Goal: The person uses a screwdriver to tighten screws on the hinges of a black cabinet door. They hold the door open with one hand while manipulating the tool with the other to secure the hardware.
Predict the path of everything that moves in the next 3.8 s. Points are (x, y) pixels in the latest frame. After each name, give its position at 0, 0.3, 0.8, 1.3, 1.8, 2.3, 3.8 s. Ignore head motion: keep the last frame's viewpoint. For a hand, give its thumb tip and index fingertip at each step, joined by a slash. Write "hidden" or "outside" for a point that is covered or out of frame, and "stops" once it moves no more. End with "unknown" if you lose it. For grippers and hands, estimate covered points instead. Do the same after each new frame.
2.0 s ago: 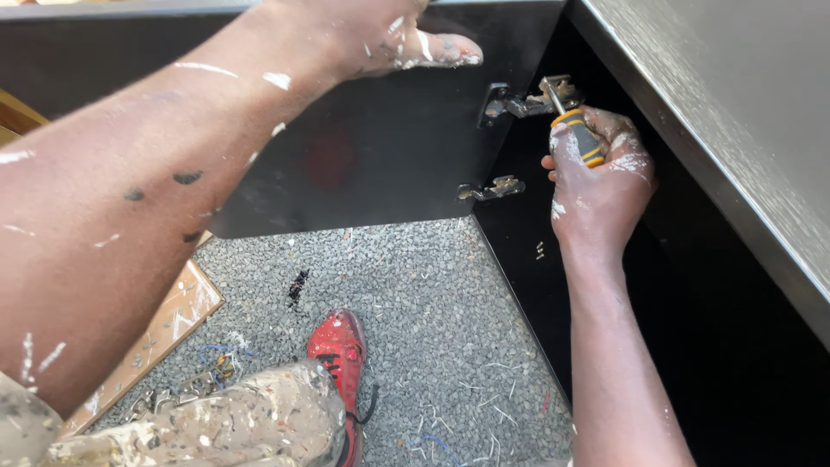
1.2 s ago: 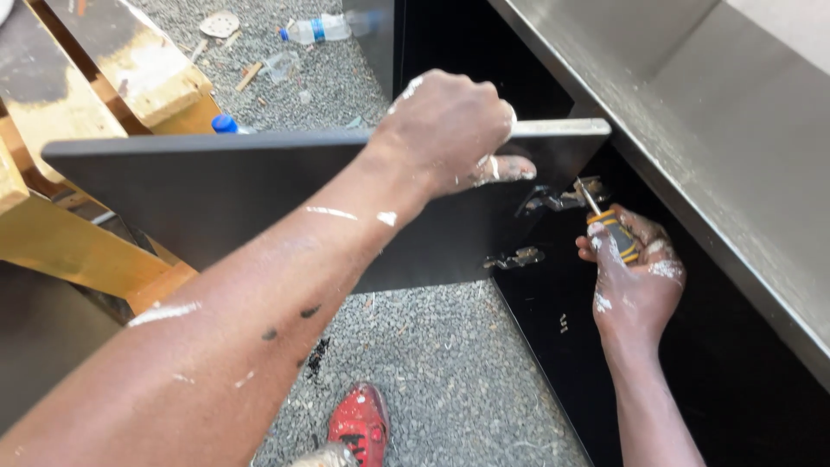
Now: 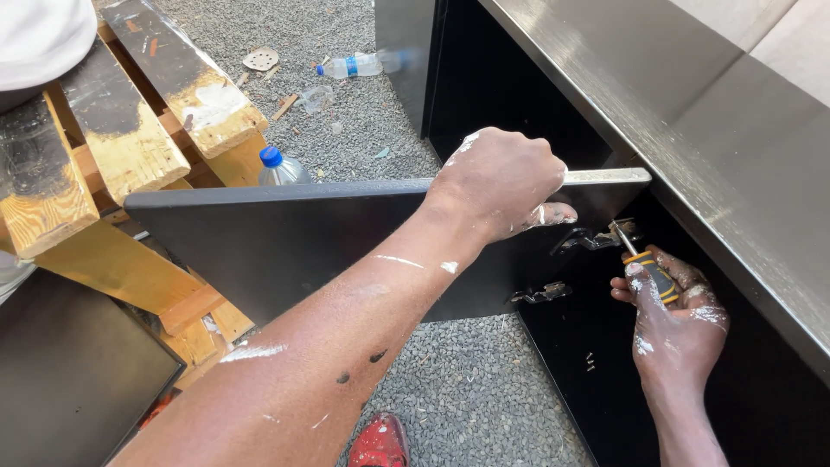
right hand: (635, 266)/(649, 253) (641, 263)/(647, 253) (637, 265)/(648, 252) (635, 265)/(649, 250) (639, 263)/(649, 252) (640, 264)/(653, 249) (646, 249)/(640, 261)

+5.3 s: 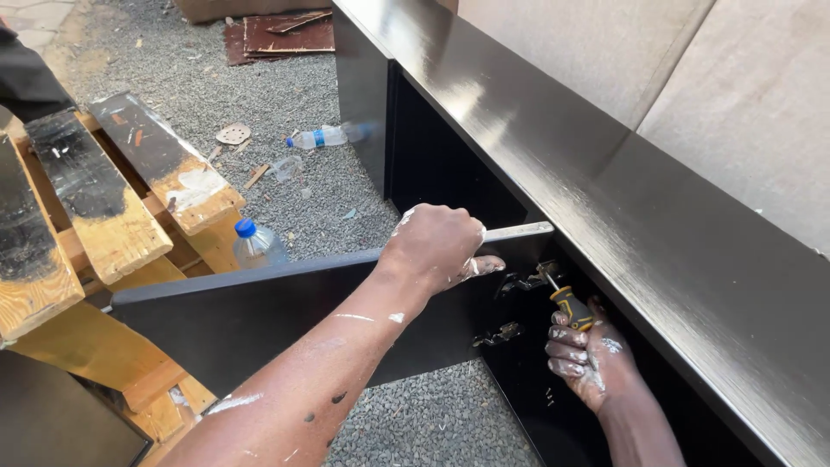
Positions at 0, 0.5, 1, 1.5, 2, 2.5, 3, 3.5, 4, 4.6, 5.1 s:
stubby yellow and grey screwdriver: (568, 304) (568, 305) (567, 297) (567, 301) (550, 310) (572, 303) (576, 304) (576, 299) (576, 300) (564, 296) (563, 298)
black cabinet door with hinges: (298, 318) (289, 320) (284, 318) (286, 322) (293, 316) (294, 315) (294, 325) (287, 327) stops
right hand: (587, 296)/(566, 321) (568, 312)/(553, 321) (589, 291)/(567, 290) (580, 299)/(547, 303) (564, 302)/(539, 322) (565, 302)/(563, 323) (565, 301)/(576, 305) (567, 293)/(566, 303) (559, 295)/(567, 305) (568, 294)/(560, 302) (557, 307)/(557, 310)

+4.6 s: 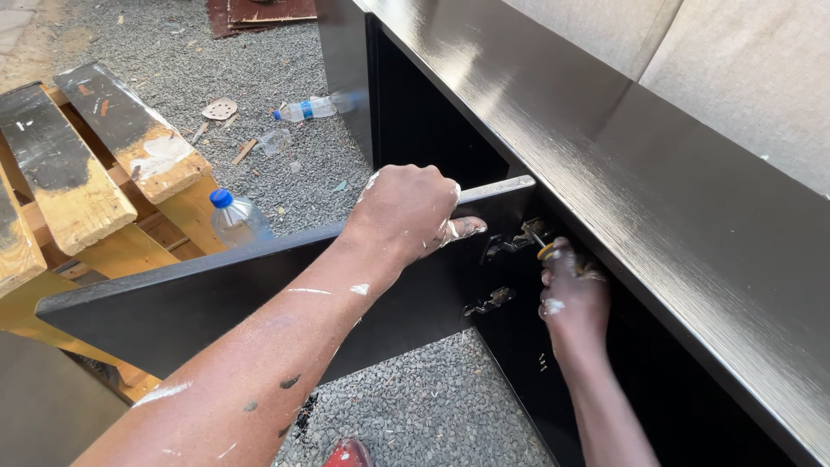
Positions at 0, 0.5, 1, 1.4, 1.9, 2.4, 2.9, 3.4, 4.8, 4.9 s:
right hand: (556, 254)/(547, 261) (545, 267)/(545, 271) (562, 250)/(542, 266) (514, 261)/(556, 262) (555, 242)/(540, 262) (533, 261)/(559, 253) (554, 241)/(541, 265) (543, 258)/(560, 249) (553, 252)/(540, 267) (546, 252)/(553, 257)

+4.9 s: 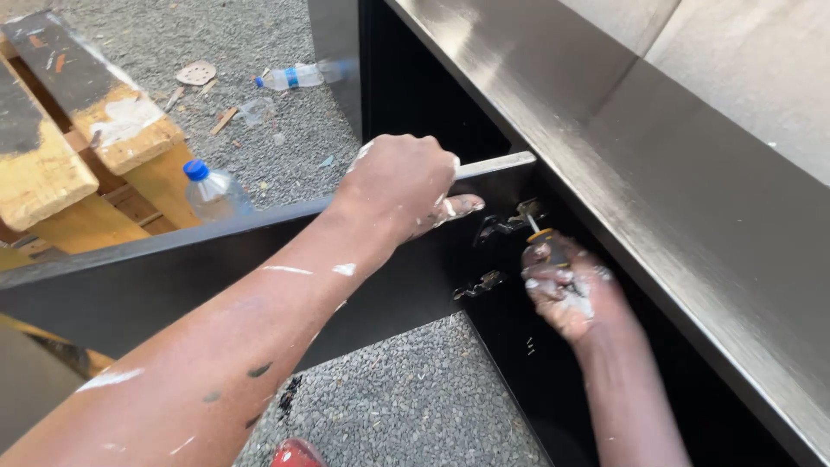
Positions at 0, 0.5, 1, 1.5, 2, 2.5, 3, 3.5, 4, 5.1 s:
stubby yellow and grey screwdriver: (546, 244) (554, 249) (548, 245) (548, 241) (543, 240) (555, 239) (550, 244) (553, 245) (558, 249) (580, 371)
black cabinet door with hinges: (214, 279) (219, 279) (236, 268) (244, 274) (238, 261) (233, 271) (235, 259) (236, 265) (254, 252) (355, 256)
left hand: (471, 202)/(429, 193) (473, 205)/(431, 195) (470, 195)/(431, 185) (475, 197)/(432, 178) (476, 194)/(430, 182) (476, 195)/(433, 180) (479, 196)/(431, 179) (483, 200)/(433, 177) (477, 197)/(429, 160) (539, 351)/(554, 340)
right hand: (545, 237)/(551, 243) (529, 239)/(553, 238) (550, 231)/(523, 247) (537, 238)/(554, 234) (562, 220)/(531, 246) (544, 233)/(561, 234) (527, 237)/(543, 246) (540, 239)/(543, 251) (565, 264)/(547, 246) (573, 373)/(582, 359)

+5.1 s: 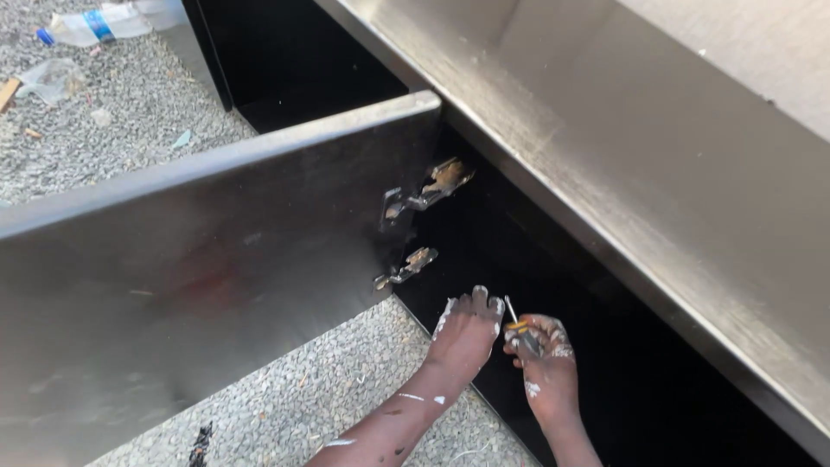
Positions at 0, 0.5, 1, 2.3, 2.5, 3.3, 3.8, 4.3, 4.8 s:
stubby yellow and grey screwdriver: (524, 336) (517, 327) (492, 326) (448, 322) (454, 322) (447, 306) (448, 283) stops
black cabinet door with hinges: (233, 266) (233, 266) (233, 266) (233, 266) (233, 266) (220, 284) (245, 261) (235, 277) (176, 318)
left hand: (478, 322)/(492, 306) (472, 324)/(479, 324) (438, 297)/(452, 305) (407, 326)/(410, 317) (380, 327)/(381, 313) (358, 315)/(363, 320) (360, 313)/(366, 312) (364, 321)/(368, 322) (346, 324)/(361, 315)
right hand: (517, 340)/(524, 322) (511, 332)/(517, 314) (486, 336)/(486, 314) (454, 321)/(438, 311) (456, 322)/(444, 312) (447, 304)/(440, 295) (444, 284)/(443, 273) stops

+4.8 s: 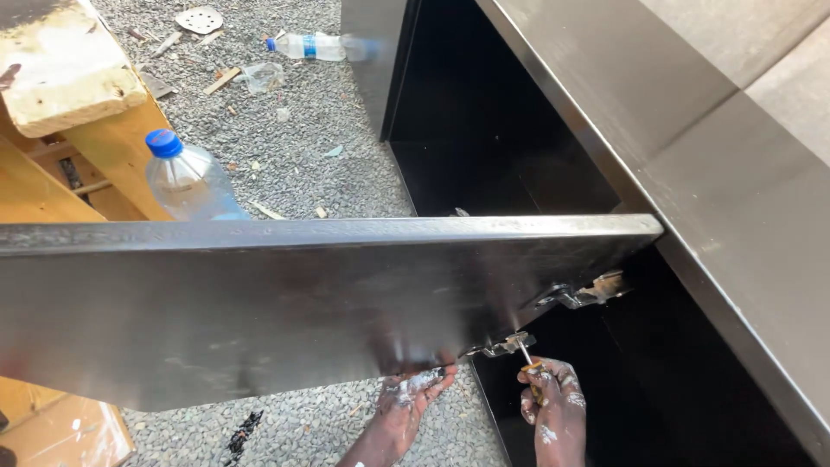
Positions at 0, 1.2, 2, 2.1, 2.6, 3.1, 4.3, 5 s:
stubby yellow and grey screwdriver: (534, 374) (541, 371) (546, 373) (546, 375) (554, 380) stops
black cabinet door with hinges: (305, 309) (327, 303) stops
left hand: (422, 371)/(439, 369) (512, 371)/(524, 373) (547, 387)/(561, 394) (558, 387)/(553, 391) (561, 370)/(557, 393) (557, 379)/(552, 381) (542, 372)/(552, 385) (553, 378)/(553, 379)
right hand: (538, 372)/(532, 365) (548, 369)/(541, 365) (568, 384)/(548, 381) (568, 375)/(552, 421) (585, 386)/(562, 418) (553, 399)/(578, 379) (559, 383)/(554, 384) (556, 397)/(560, 392)

